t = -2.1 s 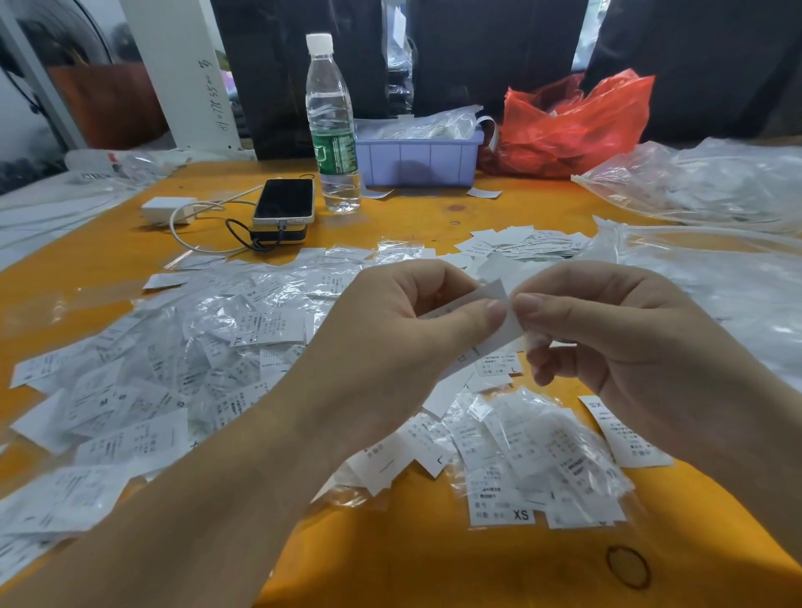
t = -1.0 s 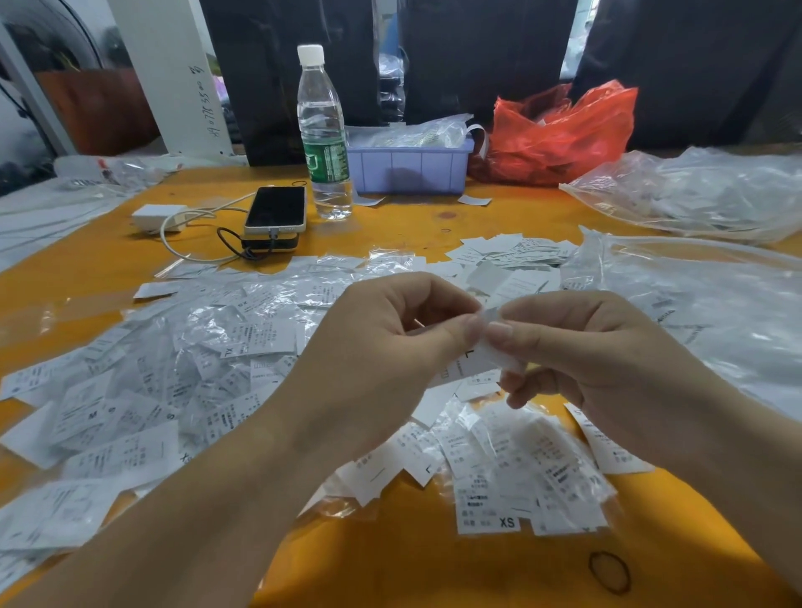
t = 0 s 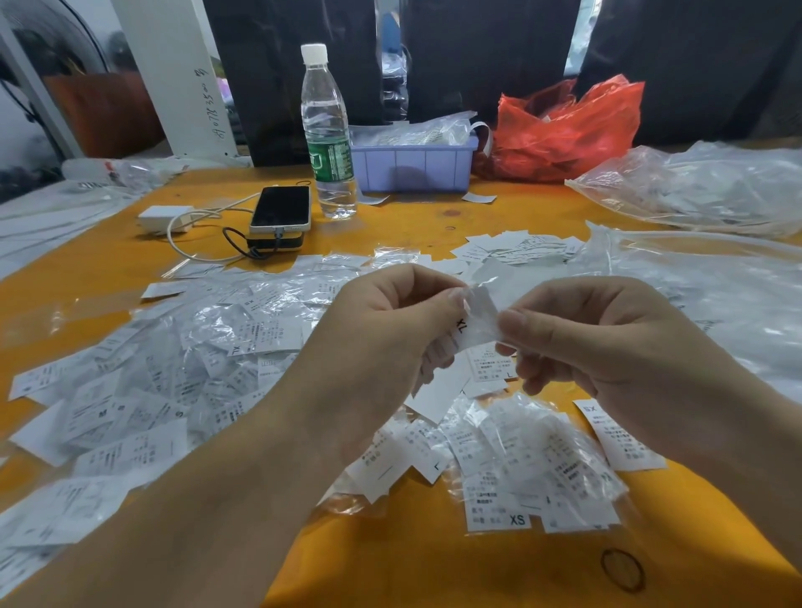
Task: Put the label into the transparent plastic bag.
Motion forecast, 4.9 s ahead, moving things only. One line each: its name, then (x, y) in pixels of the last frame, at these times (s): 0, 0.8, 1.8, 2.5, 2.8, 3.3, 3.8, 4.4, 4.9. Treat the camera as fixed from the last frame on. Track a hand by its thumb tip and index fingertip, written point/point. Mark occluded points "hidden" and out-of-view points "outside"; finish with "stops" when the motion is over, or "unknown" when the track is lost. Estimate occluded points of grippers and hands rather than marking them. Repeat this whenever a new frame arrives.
white XXL label: (466, 323) (445, 344) (480, 321) (483, 328) (479, 324) (480, 340) (479, 347) (497, 306) (508, 300)
small clear plastic bag: (486, 313) (507, 297) (520, 290) (526, 298) (521, 297) (527, 274) (531, 279) (542, 280) (543, 280)
left hand: (464, 297)/(483, 309) (472, 315)/(485, 316) (473, 295)/(489, 301) (476, 302)/(492, 312) (472, 298)/(488, 308) (500, 316)/(498, 292) (513, 320)/(497, 276) (490, 311)/(493, 323) (472, 315)/(479, 312)
right hand: (514, 332)/(497, 350) (525, 296)/(523, 327) (520, 366)/(487, 287) (532, 371)/(490, 298) (525, 372)/(492, 304) (537, 339)/(497, 276) (529, 351)/(488, 290) (516, 351)/(485, 295) (517, 344)/(487, 300)

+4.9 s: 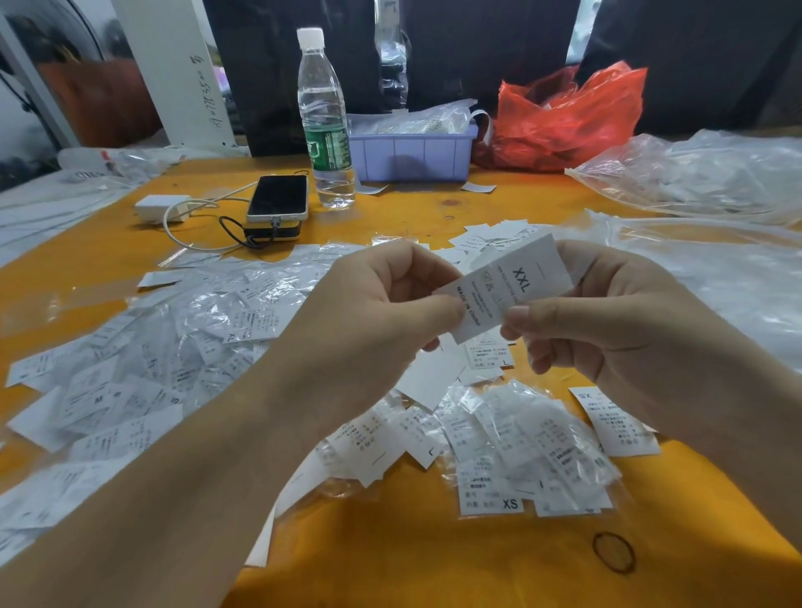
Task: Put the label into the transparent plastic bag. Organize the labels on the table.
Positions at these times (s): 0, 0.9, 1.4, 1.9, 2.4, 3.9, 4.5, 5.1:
white XXL label: (504, 286) (508, 299) (516, 309) (506, 343) (524, 354) hidden hidden hidden
small clear plastic bag: (539, 266) (523, 291) (526, 306) (510, 345) (524, 354) hidden hidden hidden
bagged M label: hidden hidden hidden hidden hidden (599, 493) (642, 516) (638, 501)
left hand: (467, 301)/(474, 298) (480, 311)/(490, 290) (487, 325)/(510, 293) (481, 317)/(500, 287) (498, 302)/(497, 302) (451, 355)/(472, 342) (458, 357)/(474, 341) (486, 415)/(471, 339)
right hand: (512, 329)/(483, 287) (516, 300)/(493, 299) (497, 345)/(503, 340) (504, 355)/(484, 348) (485, 343)/(492, 332) (493, 432)/(476, 411) (481, 456)/(448, 399) (489, 409)/(473, 372)

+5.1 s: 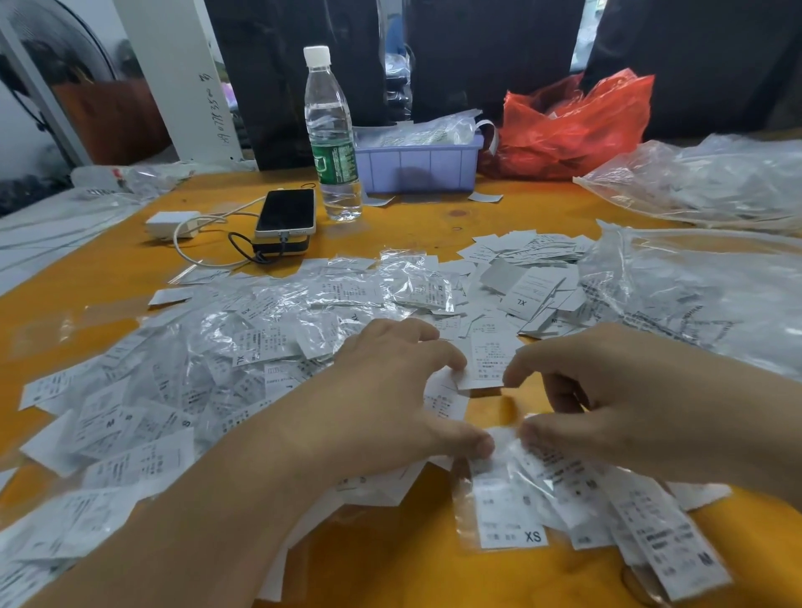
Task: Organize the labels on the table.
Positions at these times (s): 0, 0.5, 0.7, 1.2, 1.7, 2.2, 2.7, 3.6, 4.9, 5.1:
white XXL label: hidden hidden hidden hidden hidden hidden (639, 475) (634, 475) (545, 462) (532, 460)
small clear plastic bag: hidden hidden hidden hidden hidden hidden (636, 471) (617, 451) (539, 451) (528, 451)
bagged XS label: (505, 499) (505, 499) (505, 499) (505, 499) (517, 473) (493, 459) (491, 463) hidden hidden hidden
bagged S label: hidden (488, 435) (483, 435) (460, 468) (457, 493) (440, 501) stops
bagged M label: (668, 533) (666, 542) (676, 535) (682, 525) (651, 513) stops
bagged M label: hidden hidden hidden (580, 433) (567, 426) (573, 416) (526, 417) (541, 476) stops
left hand: (502, 436)/(484, 355) (501, 411)/(490, 348) (496, 445)/(485, 353) (477, 488)/(500, 367) (509, 498)/(522, 374) (514, 479)/(524, 392) (509, 364)/(499, 383) (504, 403)/(498, 396) (461, 391)/(495, 377) (531, 413)/(517, 374)
right hand: (507, 432)/(488, 391) (521, 490)/(494, 411) (525, 475)/(505, 408) (535, 480)/(486, 390) (501, 488)/(473, 409) (535, 429)/(499, 382) (501, 402)/(482, 373) (543, 477)/(504, 375) (494, 510)/(457, 408) (500, 478)/(469, 398)

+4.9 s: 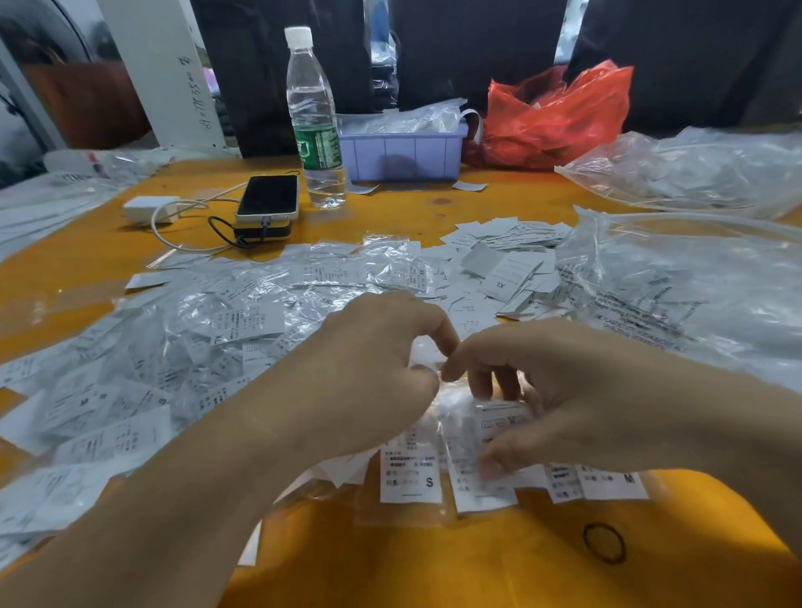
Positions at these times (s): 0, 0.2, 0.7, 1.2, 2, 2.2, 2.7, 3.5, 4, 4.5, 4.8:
white XXL label: (513, 430) (502, 429) (478, 432) (470, 426) (491, 454) hidden hidden hidden hidden hidden hidden
small clear plastic bag: (508, 420) (498, 420) (478, 432) (470, 426) (487, 452) hidden hidden hidden hidden hidden hidden
bagged S label: (410, 463) (410, 463) (410, 463) (410, 463) (410, 463) (410, 463) (410, 463) (409, 476) (427, 492) (447, 508) (447, 508)
bagged M label: (610, 476) (610, 476) (598, 457) (561, 411) (490, 410) (484, 433) (472, 445) (482, 476) (477, 461) stops
bagged S label: (564, 480) (564, 480) (564, 480) (564, 480) (564, 480) (564, 480) (544, 411) (518, 390) (518, 390) (506, 376) (502, 384)
left hand: (437, 367)/(470, 353) (502, 386)/(491, 350) (491, 415)/(477, 353) (493, 408)/(477, 356) (433, 350)/(467, 313) (496, 398)/(487, 337) (505, 452)/(515, 369) (447, 468)/(446, 408) (415, 484)/(428, 416) (407, 435)/(413, 391) (386, 390)/(366, 378)
right hand: (465, 477)/(432, 382) (470, 446)/(443, 373) (555, 497)/(496, 400) (515, 414)/(513, 378) (459, 446)/(426, 367) (458, 456)/(421, 336) (519, 445)/(496, 366) (505, 458)/(497, 394) (472, 455)/(443, 375) (518, 383)/(512, 400) (507, 375)/(473, 380)

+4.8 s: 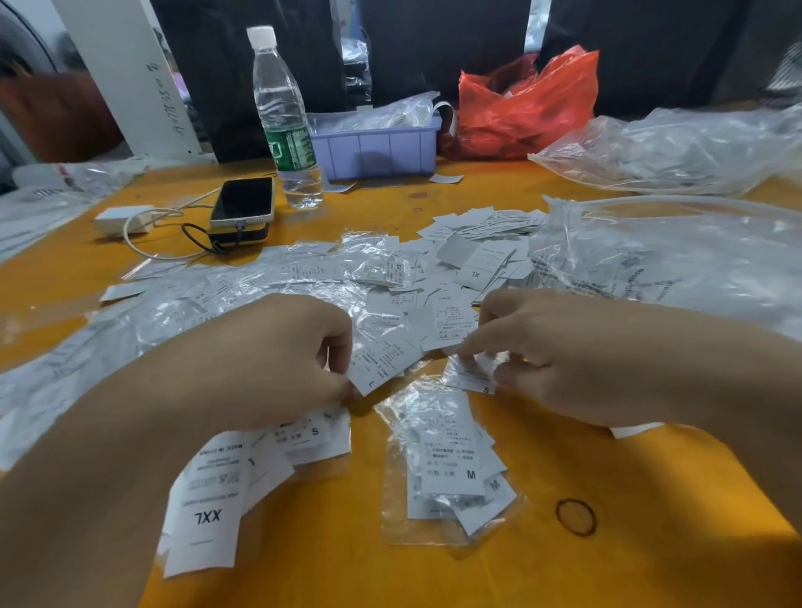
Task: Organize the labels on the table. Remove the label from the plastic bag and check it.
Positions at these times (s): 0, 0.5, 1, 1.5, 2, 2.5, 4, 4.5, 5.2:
white XL label: hidden hidden hidden (461, 321) (452, 302) (441, 280) (623, 290) (609, 289) (456, 299)
left hand: (363, 384)/(343, 374) (394, 356)/(376, 347) (439, 325)/(443, 300) (445, 313)/(474, 276) (471, 300)/(487, 221) (456, 268)/(453, 274) (615, 297)/(644, 282) (603, 292)/(625, 280) (506, 236)/(493, 286)
right hand: (481, 361)/(449, 369) (483, 351)/(424, 330) (519, 284)/(480, 278) (489, 311)/(471, 291) (461, 264)/(448, 303) (461, 305)/(453, 237) (683, 315)/(667, 307) (675, 285)/(616, 248) (556, 261)/(566, 154)

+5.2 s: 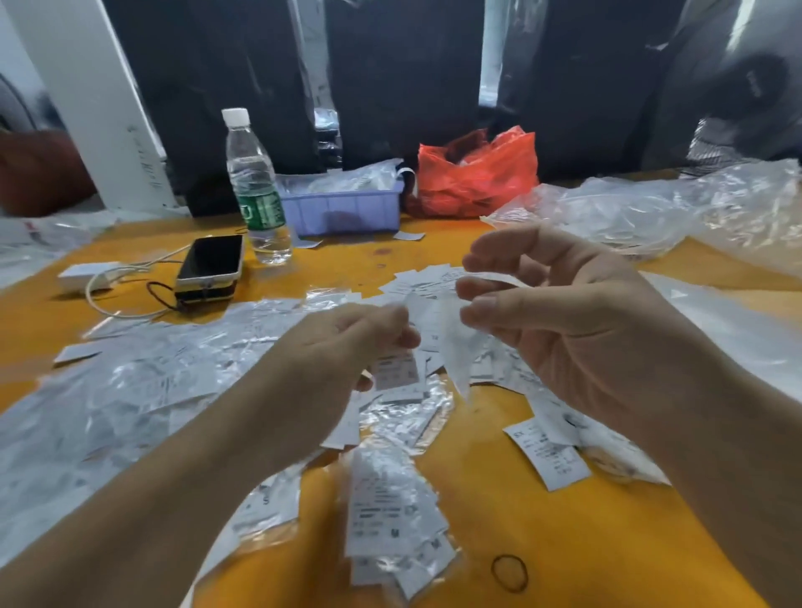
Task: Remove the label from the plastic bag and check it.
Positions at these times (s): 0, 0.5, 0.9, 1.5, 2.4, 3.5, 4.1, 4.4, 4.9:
white XL label: (395, 366) (307, 373) (325, 395) (322, 391) (309, 405) (276, 326) (292, 337) stops
small clear plastic bag: (461, 332) (353, 325) (347, 342) (353, 373) (357, 377) (347, 361) (345, 378) (338, 387) (338, 385)
left hand: (434, 313)/(431, 352) (341, 350)/(335, 359) (364, 360)/(351, 378) (338, 350)/(352, 367) (333, 347)/(342, 384) (299, 343)/(298, 295) (315, 358)/(316, 307) (318, 352)/(318, 309) (319, 346)/(311, 302)
right hand: (469, 338)/(473, 250) (384, 319)/(382, 280) (359, 364)/(358, 374) (338, 383)/(348, 386) (347, 382)/(347, 378) (359, 370)/(366, 378) (355, 387)/(356, 391) (346, 404)/(346, 404) (344, 391)/(349, 405)

